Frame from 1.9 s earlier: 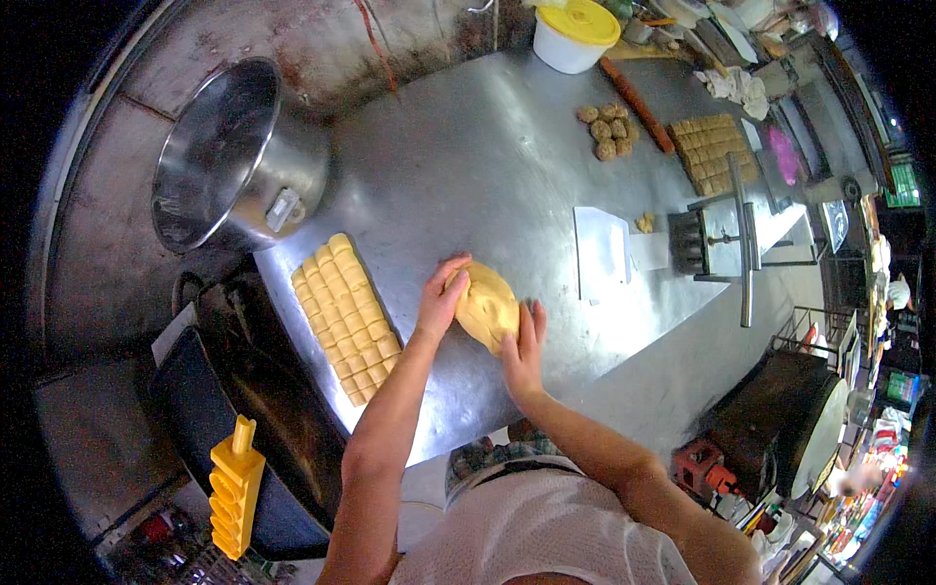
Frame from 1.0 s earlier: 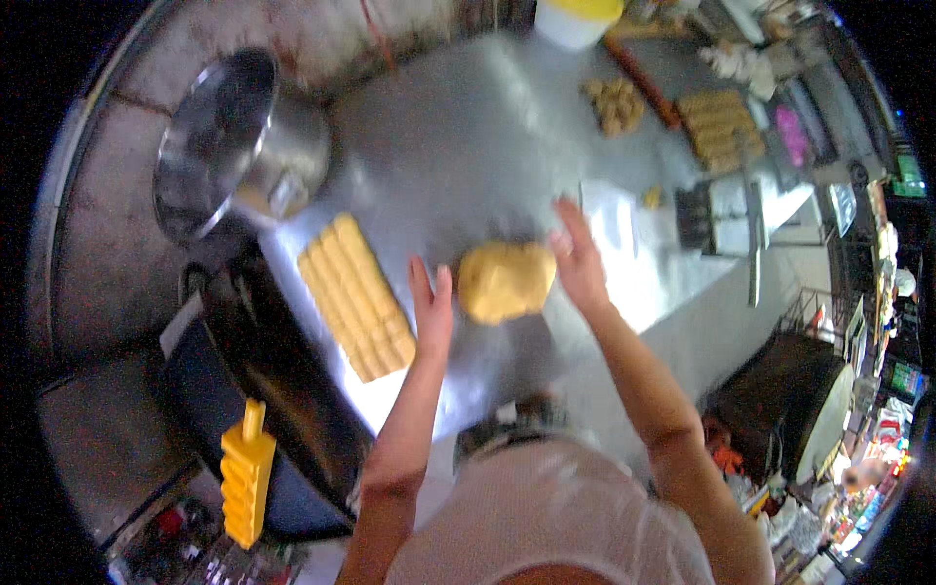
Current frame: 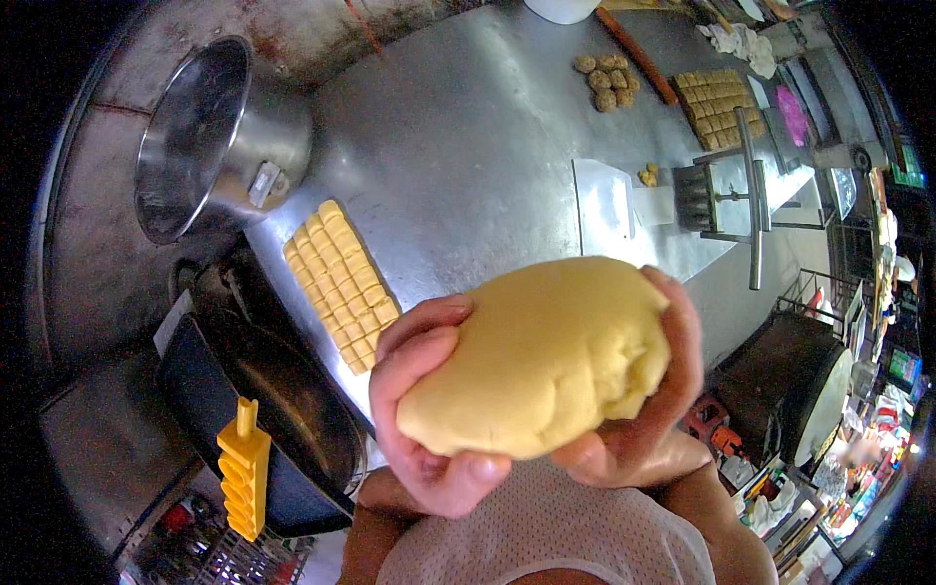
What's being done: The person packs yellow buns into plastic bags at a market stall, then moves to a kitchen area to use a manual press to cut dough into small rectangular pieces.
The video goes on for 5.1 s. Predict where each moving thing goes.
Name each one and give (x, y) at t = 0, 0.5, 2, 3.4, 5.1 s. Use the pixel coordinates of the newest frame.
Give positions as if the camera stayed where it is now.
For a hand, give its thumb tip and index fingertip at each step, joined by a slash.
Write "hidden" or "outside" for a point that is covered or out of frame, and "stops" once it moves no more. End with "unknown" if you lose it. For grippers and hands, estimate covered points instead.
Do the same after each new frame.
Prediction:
lump of yellow dough: (534, 358) (495, 276) (503, 273) (513, 284) (498, 276)
left hand: (497, 426)/(441, 308) (453, 256)/(440, 243) (475, 242)/(461, 223) (528, 296)/(491, 249) (483, 285)/(445, 254)
right hand: (542, 406)/(627, 275) (531, 228)/(536, 210) (525, 236)/(526, 221) (496, 289)/(496, 245) (520, 282)/(541, 245)

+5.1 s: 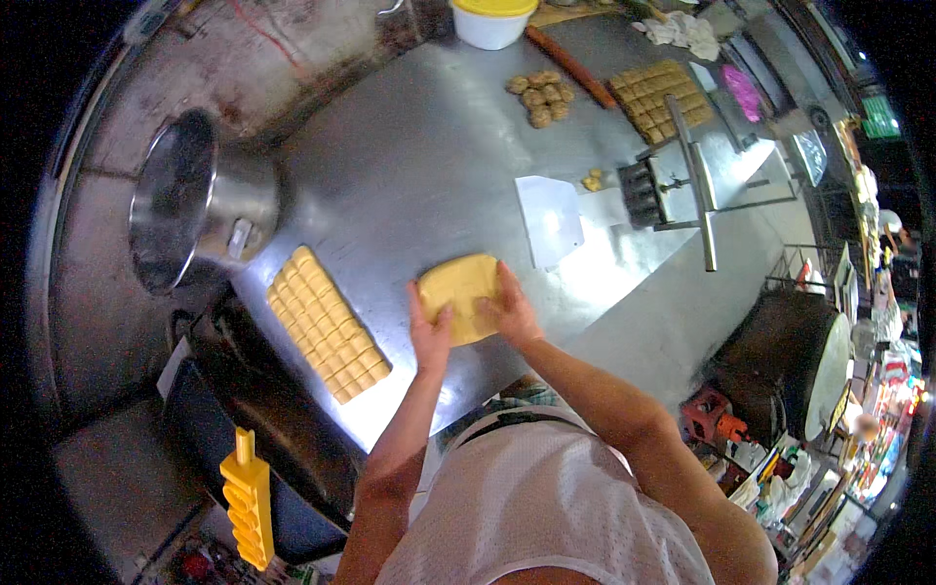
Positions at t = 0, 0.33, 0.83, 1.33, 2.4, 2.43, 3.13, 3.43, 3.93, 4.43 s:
left hand: (448, 307)/(411, 282) (426, 305)/(400, 285) (429, 277)/(422, 258) (439, 284)/(427, 262) (457, 301)/(435, 266) (457, 302)/(436, 266) (471, 324)/(451, 288) (484, 319)/(467, 279) (475, 296)/(450, 260) (460, 269)/(453, 252)
right hand: (483, 300)/(500, 262) (472, 303)/(491, 269) (451, 274)/(452, 256) (447, 285)/(445, 262) (458, 304)/(465, 265) (458, 305)/(464, 265) (467, 311)/(470, 276) (535, 299)/(542, 270) (718, 259)/(733, 248) (687, 215)/(695, 229)

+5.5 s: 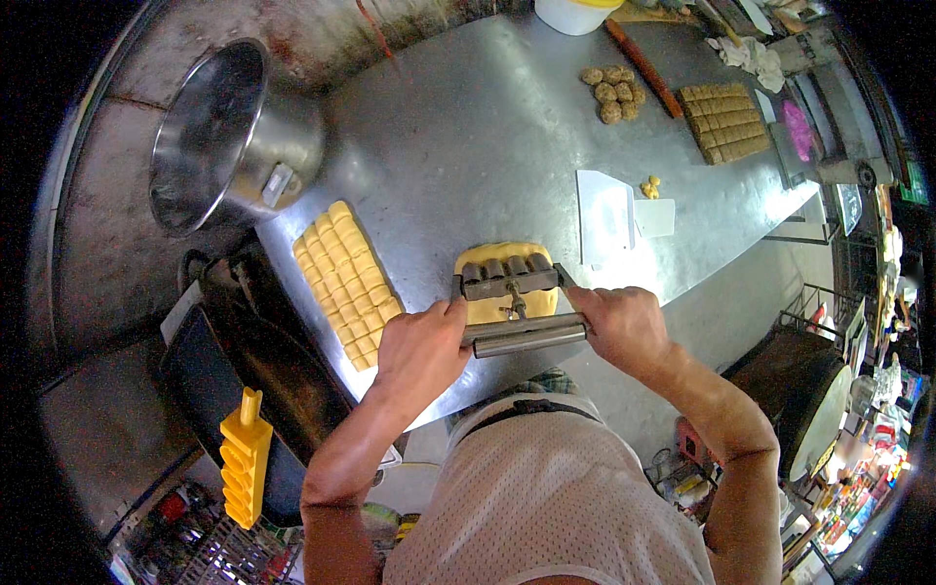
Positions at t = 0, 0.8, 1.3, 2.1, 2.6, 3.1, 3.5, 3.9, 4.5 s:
metal four-tube dough press: (515, 304) (510, 278) (508, 264) (510, 278) (508, 259) (485, 268) (416, 237) (404, 242) (415, 260)
left hand: (457, 344)/(455, 310) (449, 331)/(444, 303) (459, 305)/(445, 288) (459, 312)/(451, 293) (453, 275)/(445, 273) (417, 285)/(421, 261) (432, 314)/(400, 254) (417, 316)/(399, 274) (419, 314)/(401, 289)
right hand: (591, 313)/(577, 293) (589, 304)/(574, 279) (581, 289)/(573, 269) (575, 288)/(573, 277) (570, 265)/(567, 256) (563, 259)/(552, 247) (485, 234)/(469, 223) (486, 290)/(460, 240) (481, 280)/(471, 258)

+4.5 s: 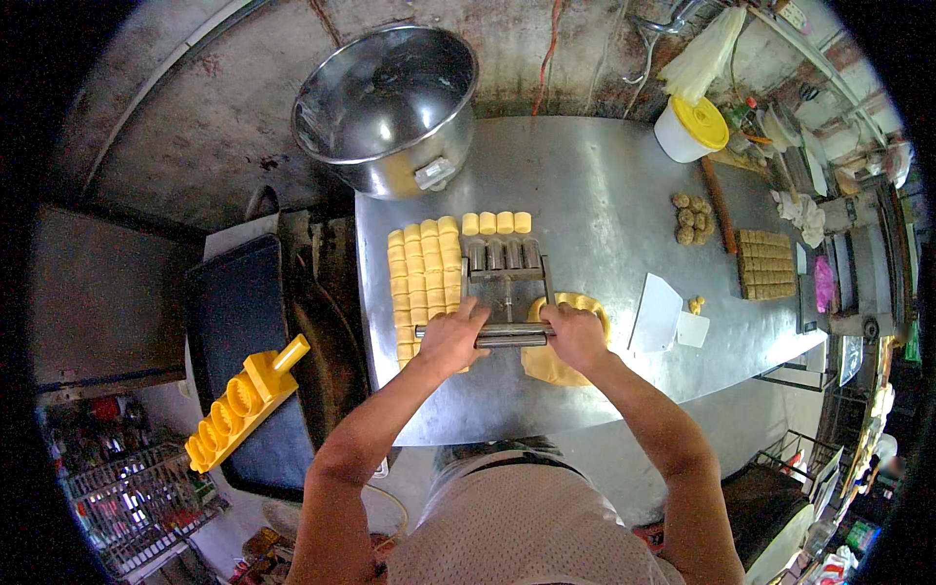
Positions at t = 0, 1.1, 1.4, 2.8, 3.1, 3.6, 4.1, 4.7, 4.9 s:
metal four-tube dough press: (506, 294) (575, 361) (580, 344) (584, 334) (569, 320) (517, 300) (509, 297) (497, 295) (498, 308)
left hand: (483, 342)/(477, 314) (522, 373)/(523, 354) (535, 341)/(529, 331) (533, 334)/(534, 324) (504, 325)/(513, 300) (477, 330)/(473, 298) (494, 366)/(485, 317) (471, 352)/(471, 323) (466, 357)/(471, 330)
right hand: (547, 333)/(546, 311) (626, 386)/(624, 371) (625, 363)/(623, 351) (627, 352)/(621, 341) (627, 336)/(622, 322) (568, 318)/(565, 306) (553, 329)/(549, 308) (523, 363)/(535, 315) (528, 357)/(541, 331)

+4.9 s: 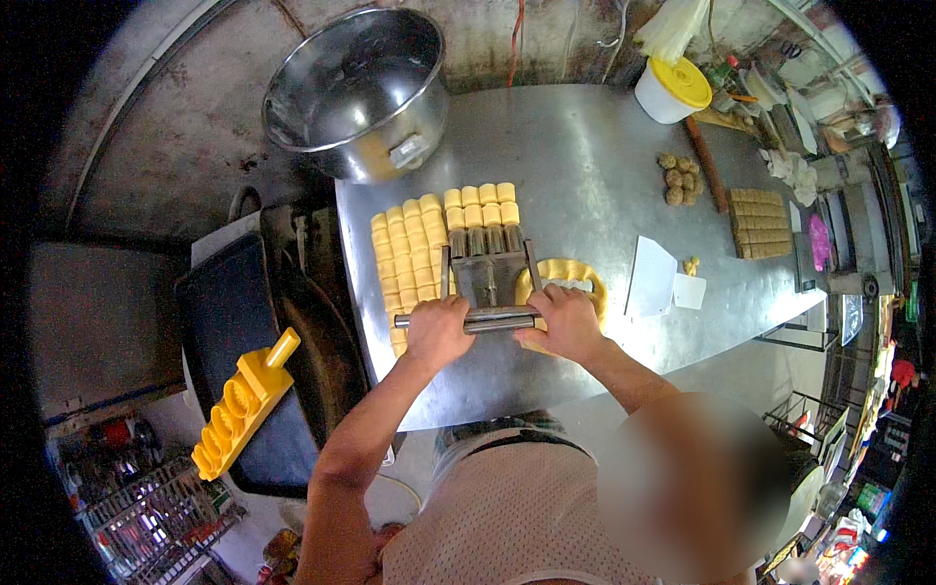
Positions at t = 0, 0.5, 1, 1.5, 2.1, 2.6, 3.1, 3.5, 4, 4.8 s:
metal four-tube dough press: (488, 282) (558, 327) (675, 327) (575, 357) (573, 348) (569, 343) (572, 346) (576, 326) (566, 317) (495, 291)
left hand: (460, 336)/(463, 308) (503, 371)/(511, 317) (561, 349)/(570, 308) (497, 364)/(512, 317) (520, 377)/(524, 341) (526, 349)/(514, 332) (523, 362)/(516, 337) (530, 331)/(518, 317) (504, 337)/(508, 307) (476, 361)/(472, 318)
right hand: (523, 331)/(534, 303) (622, 361)/(617, 340) (691, 391)/(707, 377) (641, 388)/(636, 367) (631, 372)/(623, 348) (618, 361)/(616, 340) (625, 363)/(621, 346) (621, 336)/(620, 325) (621, 330)/(618, 316) (534, 357)/(537, 306)

